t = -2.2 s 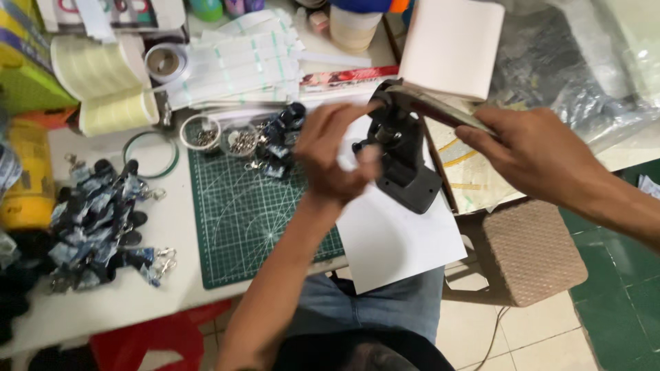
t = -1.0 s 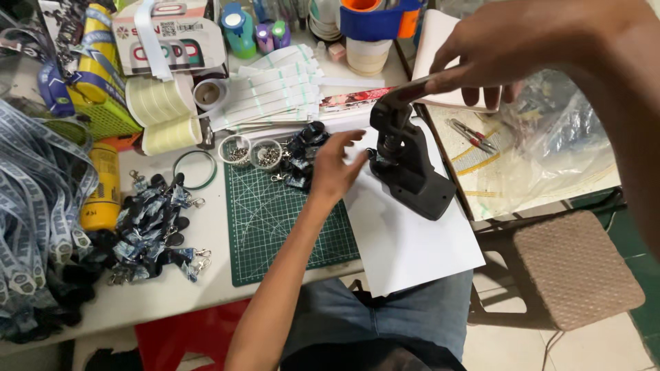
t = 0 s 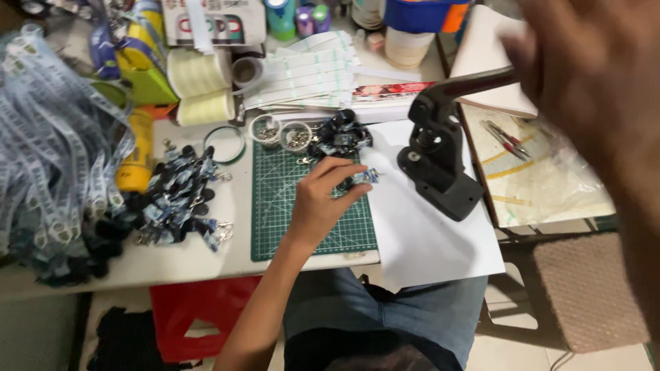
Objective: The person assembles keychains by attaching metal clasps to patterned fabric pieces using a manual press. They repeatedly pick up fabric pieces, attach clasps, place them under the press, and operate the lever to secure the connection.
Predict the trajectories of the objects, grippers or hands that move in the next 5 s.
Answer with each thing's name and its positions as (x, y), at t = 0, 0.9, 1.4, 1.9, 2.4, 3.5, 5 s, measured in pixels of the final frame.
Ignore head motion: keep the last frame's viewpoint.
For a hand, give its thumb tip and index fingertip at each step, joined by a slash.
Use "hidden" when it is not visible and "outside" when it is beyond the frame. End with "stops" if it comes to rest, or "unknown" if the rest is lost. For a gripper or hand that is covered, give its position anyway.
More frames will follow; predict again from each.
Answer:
metal lever of the hand press: (500, 77) (521, 73) stops
blue patterned fabric keychain with clasp: (360, 178) (347, 210) (324, 131) hidden hidden hidden hidden
blue patterned fabric keychain with clasp: hidden hidden hidden hidden (262, 164) (302, 173) (326, 181)
left hand: (369, 187)/(362, 167) (338, 206)/(346, 208) (303, 155)/(294, 135) (221, 160)/(211, 160) (260, 160)/(265, 160) (297, 186)/(298, 179) (320, 188)/(317, 180)
right hand: (481, 57)/(504, 29) (358, 207)/(358, 203) (352, 138)/(336, 125) (309, 129)/(308, 126) (309, 140)/(310, 136) (316, 177)/(312, 175) (328, 182)/(332, 184)

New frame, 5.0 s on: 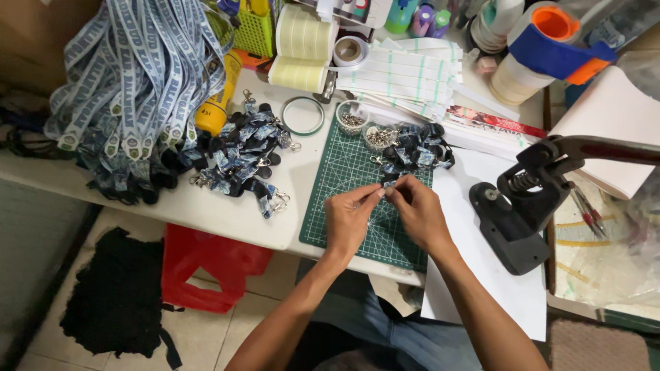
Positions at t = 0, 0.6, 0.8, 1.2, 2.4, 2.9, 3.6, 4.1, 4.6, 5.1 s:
blue patterned fabric keychain with clasp: (387, 189) (358, 169) (360, 176) (360, 175) (392, 207) (406, 213) (479, 185) (479, 194) (480, 196) (485, 202)
left hand: (380, 193)/(377, 184) (362, 178)/(360, 171) (362, 179)/(359, 175) (362, 178)/(359, 174) (384, 209)/(389, 211) (396, 214)/(399, 214) (478, 178)/(482, 175) (472, 189)/(481, 186) (486, 204)/(486, 193) (489, 210)/(490, 198)
right hand: (388, 190)/(390, 193) (367, 134)/(365, 131) (359, 118)/(360, 117) (358, 109)/(360, 109) (405, 216)/(400, 212) (413, 219)/(411, 221) (523, 180)/(521, 169) (502, 189)/(498, 183) (502, 198)/(500, 192) outside

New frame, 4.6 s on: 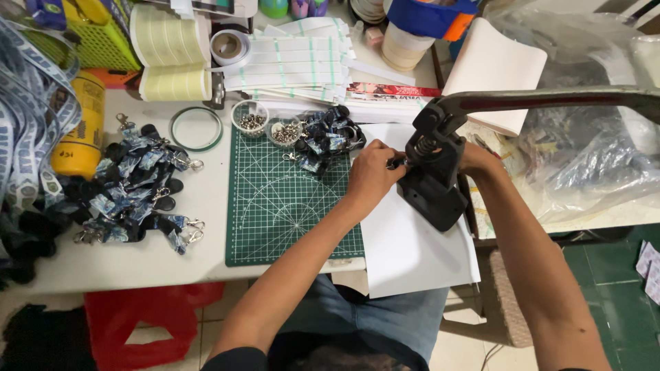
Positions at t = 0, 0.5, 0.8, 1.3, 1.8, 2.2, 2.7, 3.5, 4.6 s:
metal lever of the hand press: (557, 99) (557, 99) (523, 130) (506, 151) (492, 154) (487, 128) (511, 100) (502, 100) (434, 124)
blue patterned fabric keychain with clasp: (399, 162) (403, 168) (400, 173) (399, 167) (399, 167) (399, 167) (391, 159) (365, 135) hidden
left hand: (406, 168)/(403, 157) (409, 174)/(407, 162) (408, 179)/(406, 166) (419, 163)/(421, 133) (633, 240)/(598, 220) (597, 179)/(591, 174) (398, 170)/(396, 153) (357, 144)/(349, 131) (152, 189)/(148, 179)
right hand: (418, 158)/(416, 153) (550, 109)/(557, 120) (524, 153)/(547, 172) (505, 173)/(519, 193) (501, 195)/(505, 207) (497, 167)/(508, 181) (493, 101)/(496, 95) (491, 104)/(499, 95) (307, 127)/(301, 120)

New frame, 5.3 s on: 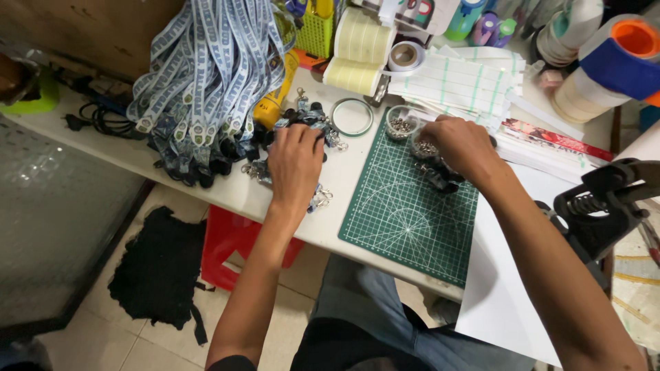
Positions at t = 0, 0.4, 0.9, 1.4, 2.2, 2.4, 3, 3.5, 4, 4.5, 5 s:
blue patterned fabric keychain with clasp: hidden (361, 146) (408, 177) (425, 183) (428, 189) (428, 191) (384, 175) (377, 176) (388, 180) (427, 189) (449, 200)
left hand: (322, 142)/(316, 133) (348, 137)/(353, 136) (403, 184)/(403, 169) (418, 196)/(418, 183) (420, 203)/(420, 192) (419, 204)/(420, 194) (384, 185)/(383, 177) (376, 182)/(371, 171) (385, 185)/(384, 171) (422, 194)/(423, 183) (445, 208)/(445, 193)
right hand: (430, 137)/(425, 139) (449, 123)/(441, 126) (447, 186)/(438, 180) (432, 198)/(430, 191) (429, 201)/(425, 200) (427, 204)/(424, 204) (417, 137)/(416, 130) (403, 128)/(404, 125) (419, 151)/(412, 143) (436, 198)/(433, 191) (454, 208)/(452, 202)

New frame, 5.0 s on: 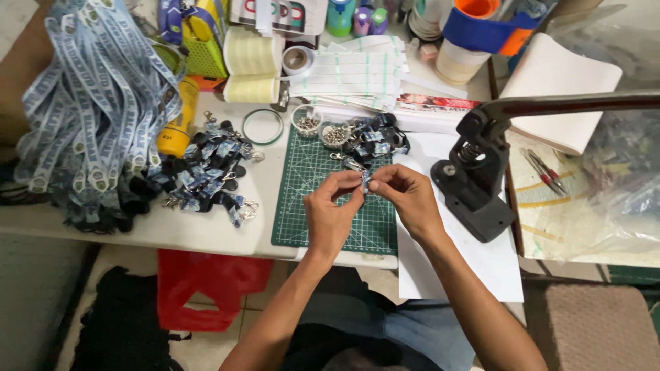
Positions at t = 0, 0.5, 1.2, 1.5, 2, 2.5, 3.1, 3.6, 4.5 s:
metal lever of the hand press: (583, 103) (583, 103) (583, 103) (583, 103) (583, 103) (583, 103) (583, 103) (610, 139) (549, 172)
blue patterned fabric keychain with clasp: (365, 179) (398, 194) (448, 161) (452, 166) (449, 168) (453, 173) (454, 173) (450, 178) (447, 174)
left hand: (362, 187)/(358, 174) (394, 198)/(393, 190) (445, 155)/(451, 150) (449, 163)/(454, 154) (451, 174)/(452, 164) (455, 181)/(454, 170) (459, 183)/(457, 171) (455, 187)/(453, 175) outside
right hand: (373, 186)/(371, 181) (406, 198)/(406, 195) (464, 163)/(458, 143) (468, 163)/(465, 150) (470, 158)/(466, 154) (481, 159)/(478, 159) (498, 159)/(499, 154) (597, 162)/(626, 161) (548, 192)/(551, 191)

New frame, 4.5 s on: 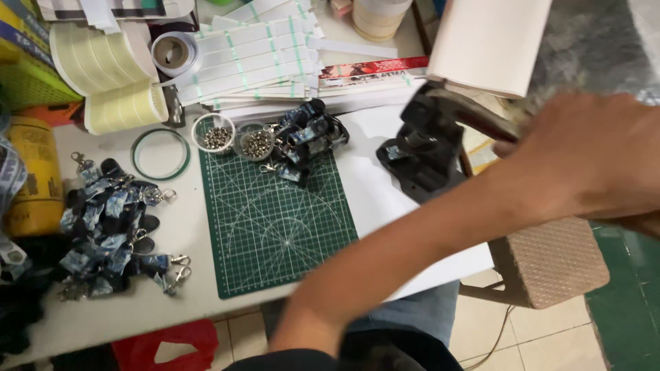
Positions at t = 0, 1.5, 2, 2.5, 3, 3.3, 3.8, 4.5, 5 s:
metal lever of the hand press: (495, 124) (486, 74) (503, 76) (507, 84) stops
blue patterned fabric keychain with clasp: (393, 153) (372, 141) (341, 200) (328, 212) (325, 220) (321, 131) (309, 100) hidden hidden
left hand: outside/(653, 142) (378, 147)/(370, 129) (333, 189)/(333, 194) (322, 192)/(327, 209) (323, 209)/(313, 210) (298, 226)/(285, 210) (266, 246)/(256, 238) (145, 254)/(139, 244) (117, 226)/(114, 219)
right hand: (502, 156)/(502, 149) (476, 93)/(521, 91) (465, 54)/(502, 11) (342, 206)/(326, 191) (336, 215)/(335, 204) (326, 138)/(328, 127) (318, 96)/(319, 87) (265, 119)/(264, 120) (270, 134)/(276, 126)

